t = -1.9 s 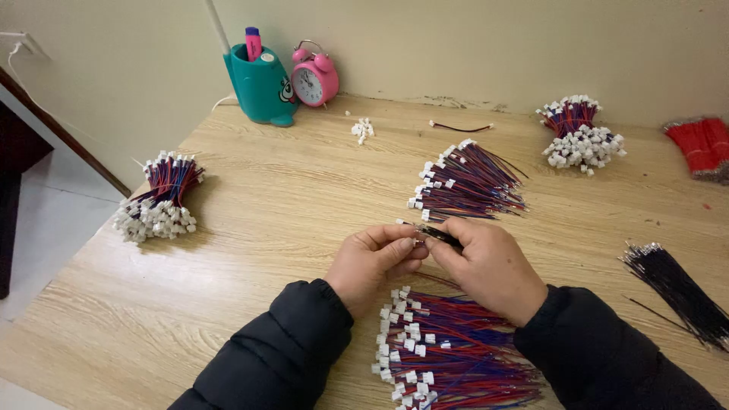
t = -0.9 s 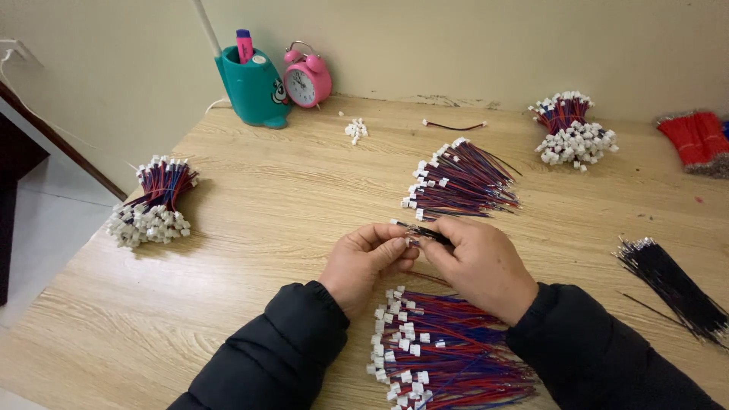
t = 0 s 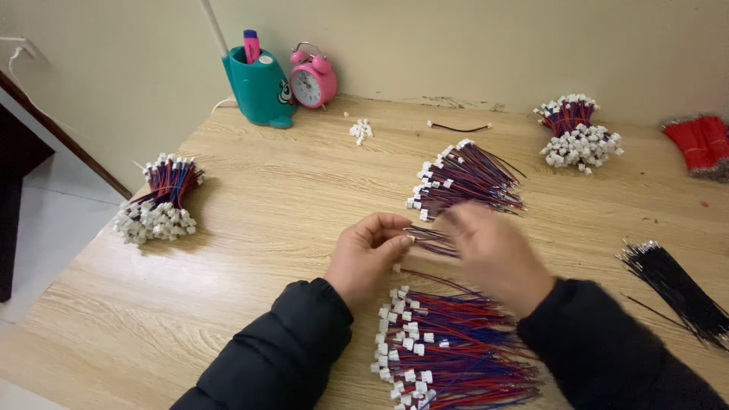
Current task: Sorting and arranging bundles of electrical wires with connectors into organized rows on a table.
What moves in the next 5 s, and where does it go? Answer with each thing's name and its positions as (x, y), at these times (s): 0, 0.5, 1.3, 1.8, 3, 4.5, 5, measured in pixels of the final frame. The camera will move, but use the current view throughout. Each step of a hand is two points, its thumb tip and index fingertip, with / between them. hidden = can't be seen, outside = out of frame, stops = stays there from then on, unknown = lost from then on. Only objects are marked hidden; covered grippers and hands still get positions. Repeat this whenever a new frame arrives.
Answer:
small bunch of black wires: (453, 222) (455, 214) (526, 228) hidden (456, 236) (449, 245) (448, 246)
red-blue wire with white connector: (439, 245) (434, 244) (460, 235) hidden hidden hidden hidden
red-blue wire with white connector: (439, 279) (439, 279) hidden hidden (441, 286) (428, 256) (430, 257)
left hand: (409, 239)/(408, 224) (417, 263)/(417, 241) (425, 241)/(423, 237) (465, 219)/(480, 195) (402, 270)/(400, 261) (421, 244)/(422, 241) (421, 245)/(423, 240)
right hand: (449, 231)/(442, 233) (450, 215)/(446, 228) (519, 220)/(504, 231) (443, 242)/(438, 243) (443, 234)/(442, 245) (431, 250)/(434, 263) (431, 253)/(434, 262)

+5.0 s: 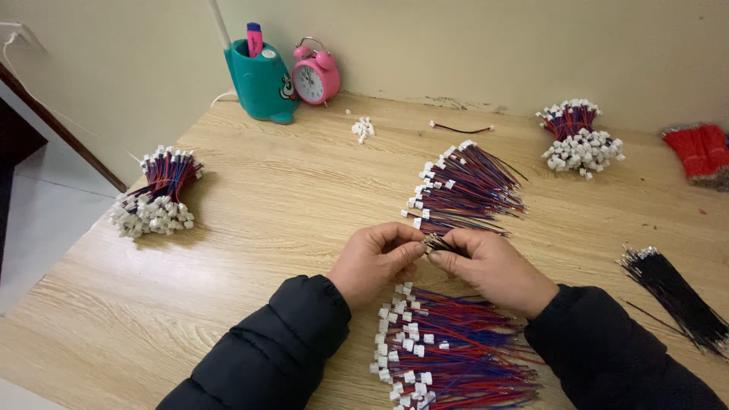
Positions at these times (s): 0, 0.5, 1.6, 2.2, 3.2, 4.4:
red-blue wire with white connector: (431, 257) (439, 263) (431, 249) (430, 251) (430, 253) (444, 237)
left hand: (422, 245)/(424, 240) (421, 243)/(424, 243) (416, 247)/(423, 239) (415, 248)/(423, 241) (418, 250)/(424, 242) (413, 295)/(416, 287)
right hand: (432, 254)/(435, 263) (433, 248)/(431, 246) (438, 242)/(438, 248) (437, 248)/(438, 251) (437, 249)/(438, 253) (433, 249)/(435, 263)

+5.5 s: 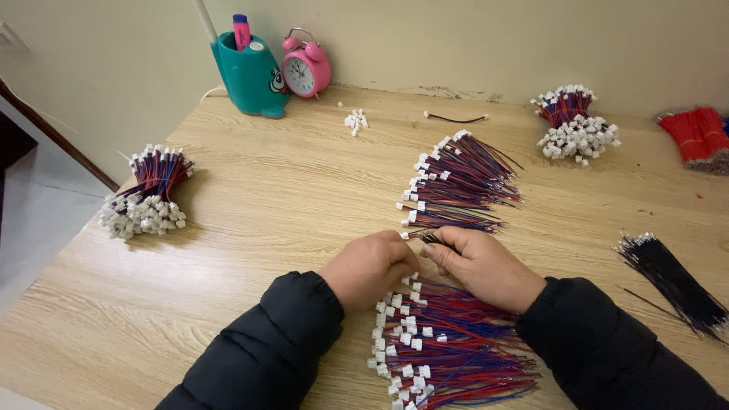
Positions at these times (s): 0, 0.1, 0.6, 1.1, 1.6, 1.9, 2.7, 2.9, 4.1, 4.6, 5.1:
small bunch of black wires: (439, 241) (439, 242) (445, 249) (439, 240) (447, 236) (445, 234) (453, 237) (452, 236) (450, 237) (444, 239) (456, 210)
red-blue wire with white connector: (433, 276) (431, 268) (430, 256) (434, 261) (435, 259) (434, 258) (424, 244) (424, 244) (425, 244) (424, 245) (437, 238)
left hand: (414, 270)/(414, 269) (408, 257)/(413, 256) (416, 253)/(422, 244) (417, 247)/(419, 240) (412, 243)/(416, 242) (413, 241)/(416, 241) (407, 239)/(417, 233) (409, 241)/(418, 234) (411, 243)/(419, 236) (416, 243)/(422, 236) (410, 281)/(412, 262)
right hand: (428, 244)/(427, 260) (428, 243)/(427, 259) (424, 255)/(426, 260) (435, 245)/(430, 256) (430, 241)/(427, 244) (427, 239)/(423, 240) (431, 245)/(434, 245) (432, 246)/(434, 245) (433, 243)/(437, 245) (426, 243)/(427, 244) (450, 209)/(440, 220)

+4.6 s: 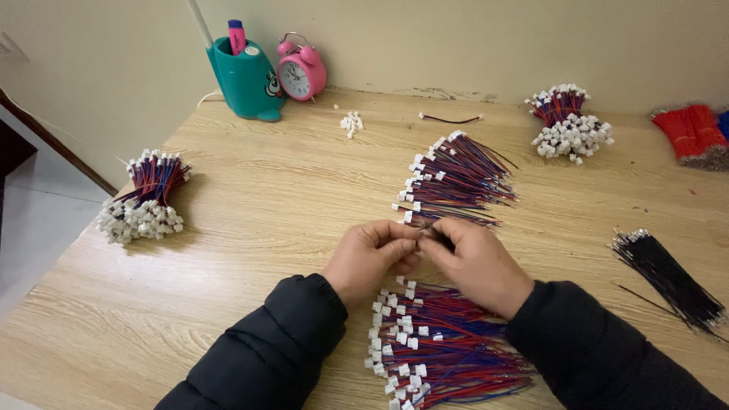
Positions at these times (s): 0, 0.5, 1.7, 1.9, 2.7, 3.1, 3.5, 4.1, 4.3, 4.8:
small bunch of black wires: (440, 238) (450, 210) (446, 239) (449, 237) (448, 238) (447, 236) (447, 235) (476, 192) (450, 211) (438, 239)
red-blue wire with white connector: hidden (444, 287) (432, 262) (422, 244) (421, 245) (421, 244) (423, 244) (440, 237) (432, 242) hidden
red-blue wire with white connector: hidden hidden hidden hidden hidden hidden hidden (446, 287) (446, 287) (434, 264)
left hand: (413, 243)/(419, 236) (407, 281)/(408, 262) (414, 250)/(416, 247) (402, 240)/(411, 234) (404, 243)/(413, 234) (405, 243)/(414, 234) (409, 243)/(416, 234) (398, 236)/(409, 226) (413, 273)/(415, 252) (408, 266)/(412, 250)
right hand: (422, 243)/(423, 244) (445, 209)/(435, 219) (426, 245)/(424, 247) (429, 243)/(429, 244) (430, 246)/(428, 248) (431, 245)/(434, 247) (427, 242)/(433, 247) (466, 192)/(457, 200) (444, 209)/(433, 217) (433, 242)/(428, 250)

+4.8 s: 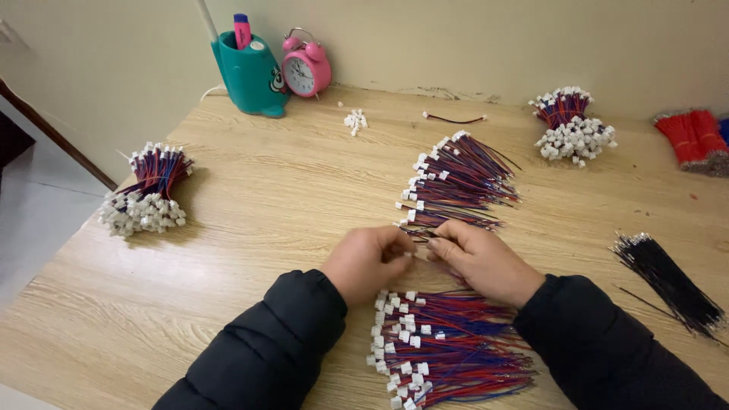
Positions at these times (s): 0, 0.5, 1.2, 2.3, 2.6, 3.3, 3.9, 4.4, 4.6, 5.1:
red-blue wire with white connector: (435, 263) (429, 258) (435, 264) (423, 244) stops
left hand: (408, 264)/(413, 249) (415, 247)/(415, 242) (413, 243)/(415, 242) (407, 238)/(414, 233) (407, 239)/(413, 230) (409, 237)/(412, 227) (410, 236)/(413, 226) (410, 238)/(416, 227) (411, 238)/(415, 228) (416, 241)/(421, 233)

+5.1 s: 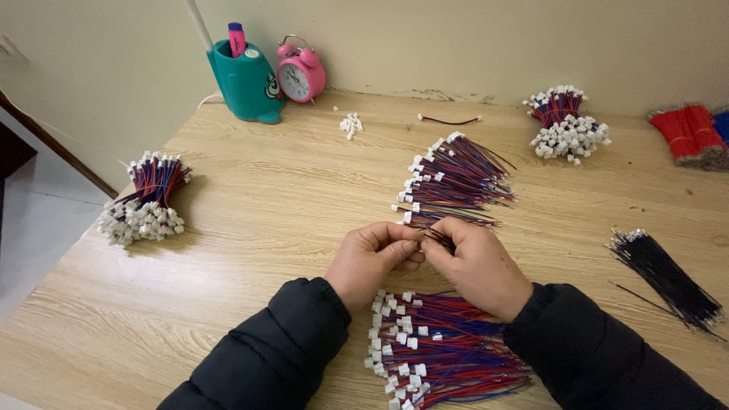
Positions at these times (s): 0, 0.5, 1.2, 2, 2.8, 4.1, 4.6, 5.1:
small bunch of black wires: (442, 239) (467, 197) (448, 229) (436, 239) (441, 238) (443, 240) (438, 243) (450, 214)
red-blue wire with white connector: (421, 246) (436, 243) (430, 231) hidden hidden hidden hidden hidden
red-blue wire with white connector: hidden (444, 295) (446, 291) (428, 265) (421, 250) (420, 248) (418, 248) (437, 257)
left hand: (413, 243)/(418, 235) (399, 236)/(407, 221) (413, 295)/(414, 287) (404, 264)/(409, 251) (402, 241)/(406, 233) (411, 248)/(407, 226) (414, 251)/(410, 231) (400, 247)/(409, 237)
right hand: (425, 244)/(426, 249) (455, 199)/(447, 210) (436, 234)/(437, 239) (427, 250)/(426, 258) (428, 247)/(426, 251) (424, 247)/(428, 248) (422, 248)/(422, 251) (443, 218)/(444, 231)

